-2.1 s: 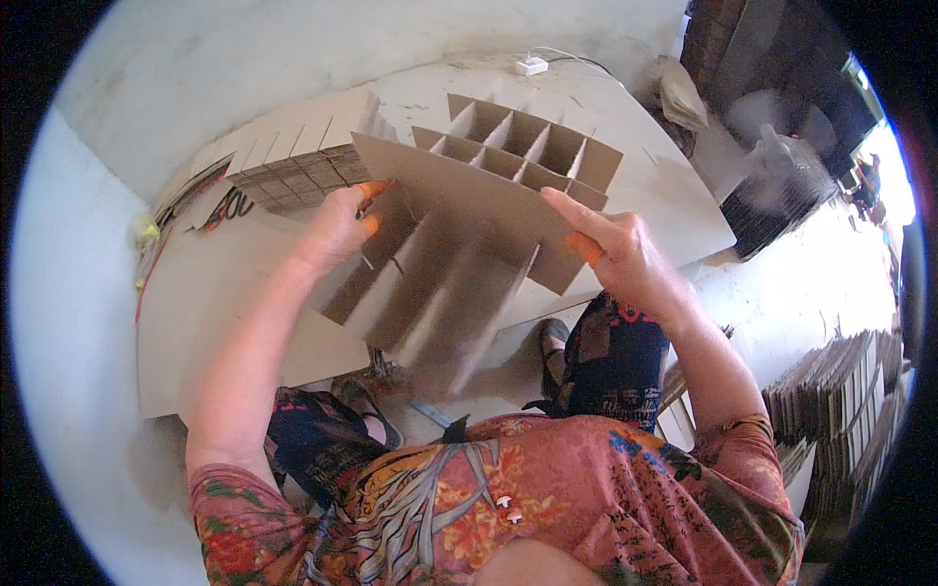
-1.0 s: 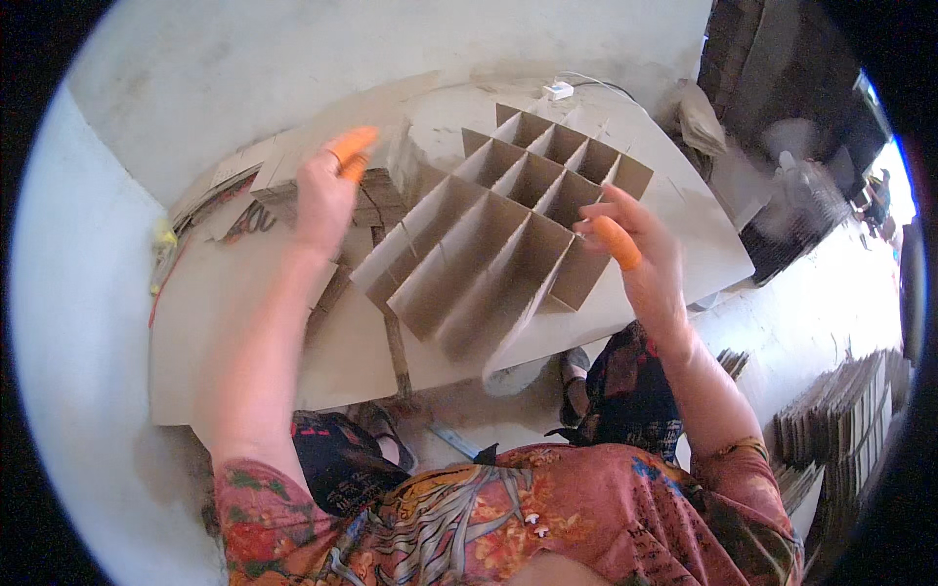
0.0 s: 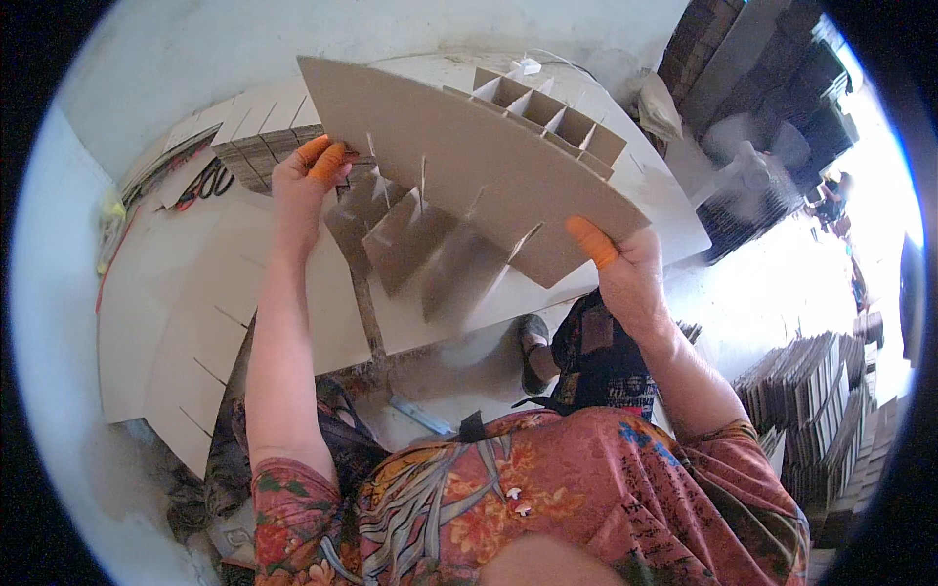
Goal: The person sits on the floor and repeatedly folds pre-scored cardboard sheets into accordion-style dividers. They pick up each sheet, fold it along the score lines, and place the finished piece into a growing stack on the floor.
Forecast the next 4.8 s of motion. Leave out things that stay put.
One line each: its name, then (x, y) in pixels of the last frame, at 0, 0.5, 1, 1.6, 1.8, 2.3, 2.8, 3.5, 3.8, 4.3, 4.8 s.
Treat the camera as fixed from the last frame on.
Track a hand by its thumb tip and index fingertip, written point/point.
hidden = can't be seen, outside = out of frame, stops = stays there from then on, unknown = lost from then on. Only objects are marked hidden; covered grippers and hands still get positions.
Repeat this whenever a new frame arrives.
cardboard divider grid: (466, 227) (487, 197) (504, 201) (550, 231) (610, 256) (810, 309) (663, 413) (680, 399) (712, 377) stops
short slotted cardboard sheet: (472, 168) (463, 205) (468, 219) hidden hidden hidden hidden hidden hidden hidden hidden
left hand: (339, 147)/(339, 136) (322, 176)/(331, 177) (377, 246)/(372, 233) (489, 289)/(511, 268) (469, 298)/(461, 264) (400, 281)/(393, 260) (396, 286)/(392, 263) (396, 290)/(387, 268) (395, 293)/(388, 270) (413, 297)/(403, 274) (319, 111)/(320, 109)
right hand: (569, 228)/(570, 205) (546, 263)/(556, 216) (548, 282)/(526, 232) (503, 284)/(539, 227) (593, 287)/(590, 248) (770, 357)/(795, 336) (645, 397)/(654, 396) (615, 394)/(621, 385) (645, 291)/(658, 274) (479, 226)/(466, 221) (450, 257)/(456, 261)

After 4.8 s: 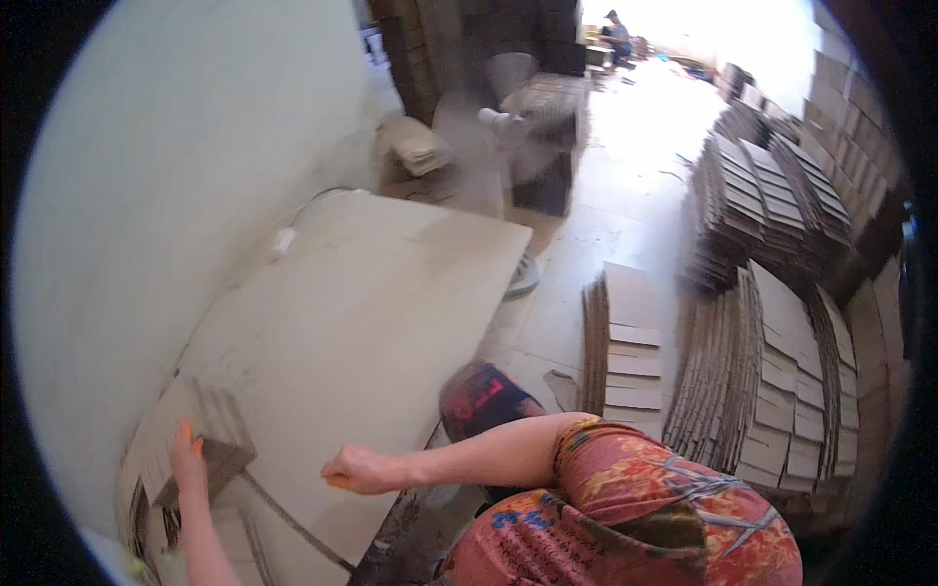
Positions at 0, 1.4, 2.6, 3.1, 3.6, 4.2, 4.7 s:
cardboard divider grid: hidden (293, 475) (270, 493) (310, 545) (313, 550) (335, 547) (339, 541)
long slotted cardboard strip: hidden (329, 518) outside outside outside outside outside
left hand: (184, 426)/(185, 419) (254, 556)/(245, 553) (325, 529)/(337, 531) (263, 565)/(246, 568) (235, 560)/(241, 563) (309, 540)/(319, 539) (276, 576)/(236, 574)
right hand: (332, 479)/(339, 476) (337, 466)/(346, 460) (348, 473)/(355, 469) (322, 512)/(288, 483) (335, 502)/(311, 495) (331, 495)/(291, 486) (338, 487)/(312, 476)

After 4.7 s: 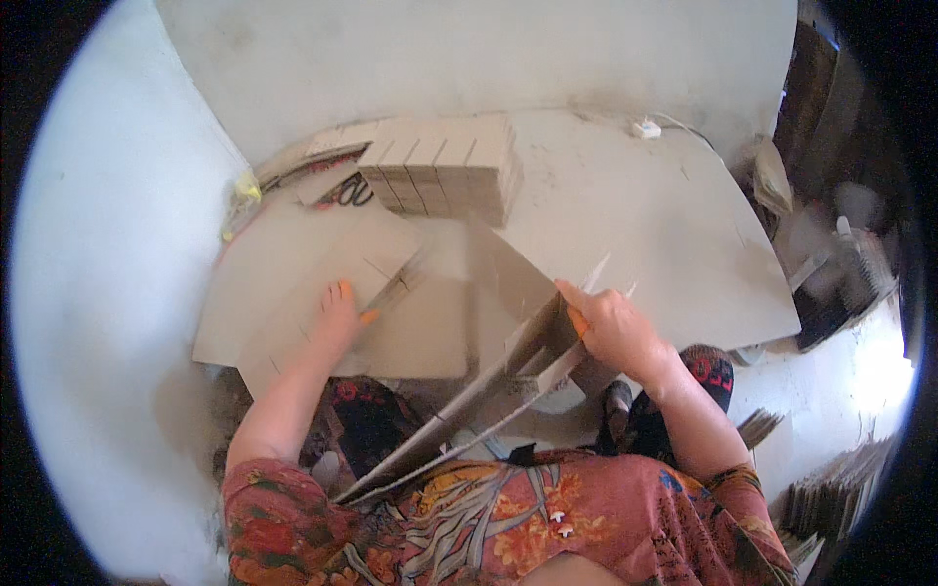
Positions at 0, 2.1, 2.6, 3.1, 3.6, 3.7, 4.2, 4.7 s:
cardboard divider grid: (513, 344) (524, 344) (529, 354) (525, 364) (505, 349) (508, 352) (527, 336) (515, 327)
long slotted cardboard strip: (506, 407) (546, 388) (524, 408) (513, 416) (512, 404) (521, 401) (525, 405) (517, 399)
long slotted cardboard strip: (476, 384) (538, 364) (523, 373) (494, 391) (481, 377) (489, 383) (527, 373) (487, 350)
long slotted cardboard strip: (322, 300) (322, 300) (322, 300) (324, 304) (366, 358) (384, 366) (465, 363) (468, 377)
left hand: (377, 312)/(345, 278) (367, 317)/(339, 281) (371, 313)/(345, 278) (358, 290)/(351, 291) (423, 259)/(417, 266) (452, 272)/(446, 277) (454, 272)/(445, 267) (374, 310)/(351, 286)
right hand: (576, 311)/(563, 283) (569, 331)/(563, 305) (582, 328)/(572, 298) (583, 325)/(576, 307) (584, 314)/(576, 287) (589, 314)/(581, 289) (616, 297)/(605, 280) (583, 267)/(587, 230)

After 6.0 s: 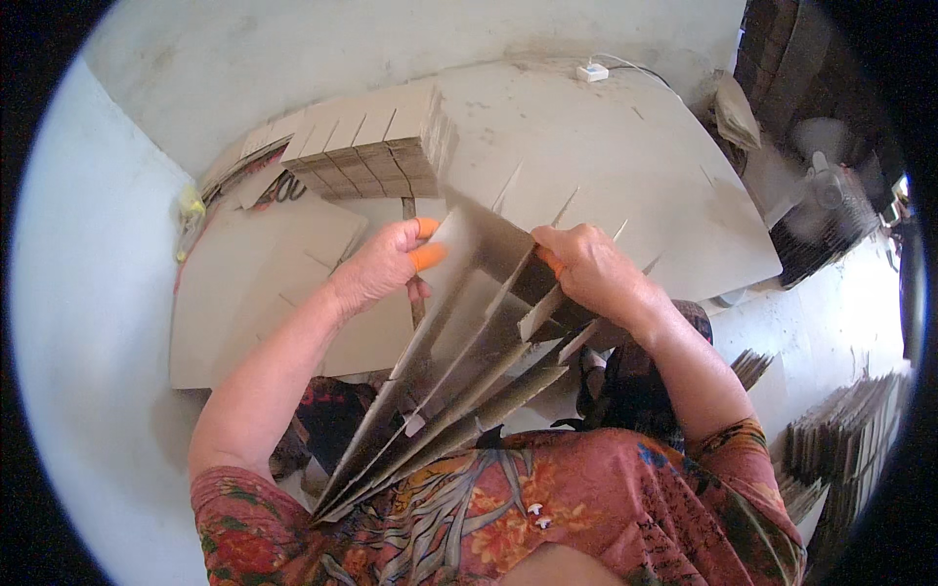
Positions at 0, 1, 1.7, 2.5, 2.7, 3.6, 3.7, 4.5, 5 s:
cardboard divider grid: (484, 330) (525, 238) (535, 268) (535, 268) (548, 260) (552, 271) (553, 275) (544, 270) (517, 252)
short slotted cardboard sheet: (359, 125) (368, 116) (616, 128) (588, 195) (568, 200) (591, 225) (601, 224) (576, 228) (564, 217)
left hand: (443, 246)/(448, 245) (394, 120)/(398, 107) (447, 237)/(442, 238) (453, 244)/(455, 216) (547, 278)/(545, 250) (525, 238)/(510, 230) (507, 201)/(489, 183) (474, 226)/(459, 231) (403, 164)/(389, 150)
right hand: (548, 247)/(547, 244) (592, 157)/(589, 139) (693, 189)/(692, 171) (647, 226)/(640, 225) (635, 237)/(632, 232) (643, 281)/(641, 271) (650, 283)/(656, 252) (645, 272)/(633, 231) (632, 252)/(614, 219)

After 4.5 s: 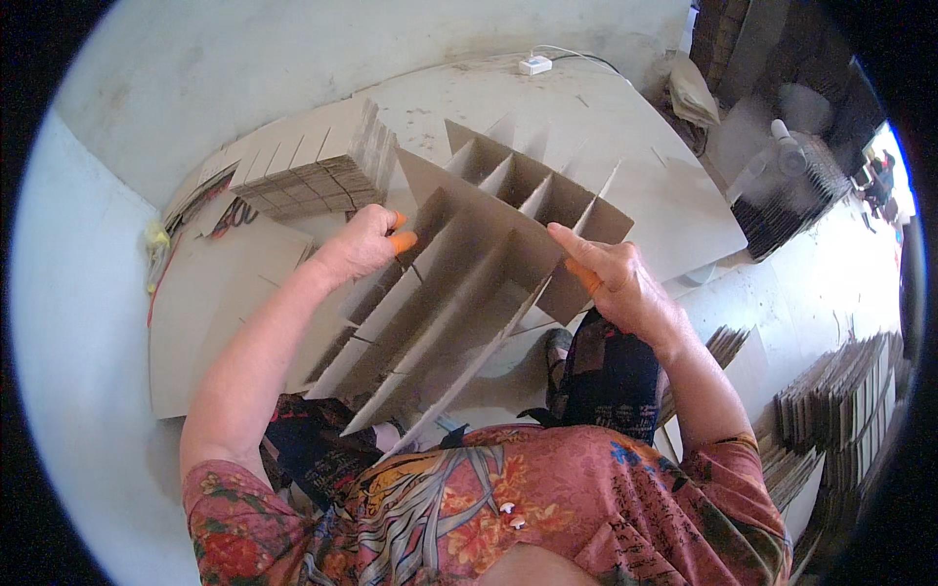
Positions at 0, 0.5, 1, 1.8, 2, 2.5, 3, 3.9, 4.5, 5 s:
cardboard divider grid: (476, 271) (446, 256) (448, 242) (413, 293) (413, 293) (448, 264) (467, 265) (470, 233) (466, 223) (466, 223)
short slotted cardboard sheet: (491, 227) (487, 217) (489, 203) hidden hidden hidden hidden hidden hidden hidden
short slotted cardboard sheet: (300, 144) (300, 144) (294, 142) (453, 192) (455, 191) (451, 225) (457, 238) (477, 233) (480, 214) hidden
short slotted cardboard sheet: hidden hidden hidden hidden hidden (287, 156) (287, 156) (287, 156) (292, 148) (437, 181)
left hand: (405, 235)/(392, 241) (337, 181)/(324, 168) (320, 152)/(318, 147) (341, 173)/(339, 164) (336, 172)/(338, 166) (348, 214)/(341, 209) (430, 301)/(430, 283) (323, 199)/(310, 175) (324, 153)/(323, 144) (441, 300)/(452, 252)
right hand: (576, 262)/(557, 222) (566, 243)/(542, 212) (566, 214)/(567, 180) (558, 245)/(556, 221) (554, 259)/(555, 235) (542, 279)/(545, 238) (581, 298)/(548, 244) (558, 259)/(543, 224) (559, 249)/(560, 207) (549, 198)/(541, 179)

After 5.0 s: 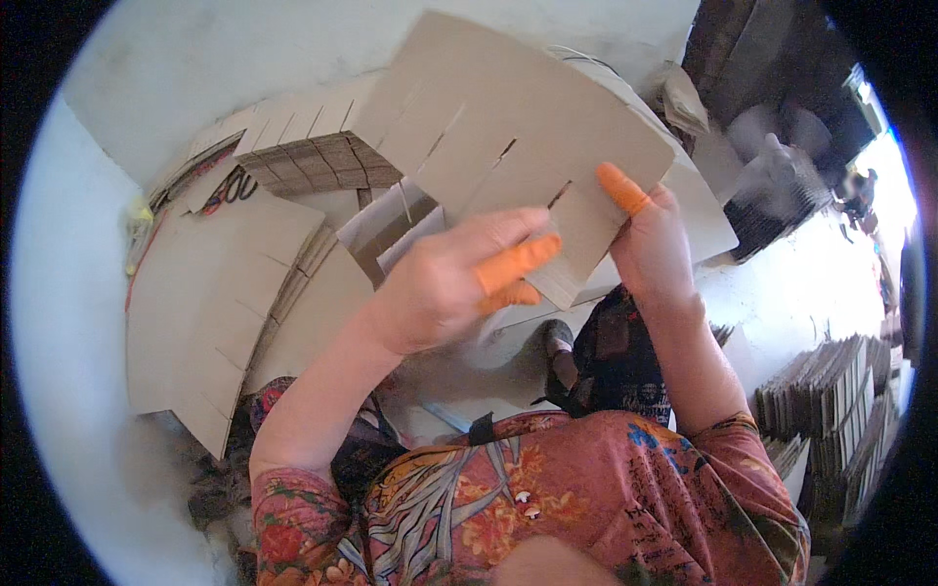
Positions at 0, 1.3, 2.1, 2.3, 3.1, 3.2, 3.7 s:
cardboard divider grid: (410, 234) (522, 220) (524, 215) (523, 213) (521, 216) (517, 218) (509, 215)
short slotted cardboard sheet: (513, 146) (499, 226) (500, 234) (496, 237) (479, 245) (474, 242) (464, 233)
left hand: (506, 264)/(528, 215) (341, 197)/(338, 188) (496, 318)/(498, 320) (498, 284)/(513, 279) (488, 289)/(501, 275) (492, 298)/(503, 281) (491, 306)/(497, 297)
right hand: (611, 177)/(597, 161) (594, 267)/(608, 199) (599, 285)/(588, 233) (600, 290)/(590, 239) (581, 300)/(561, 240) (580, 295)/(561, 236) (572, 285)/(547, 230)

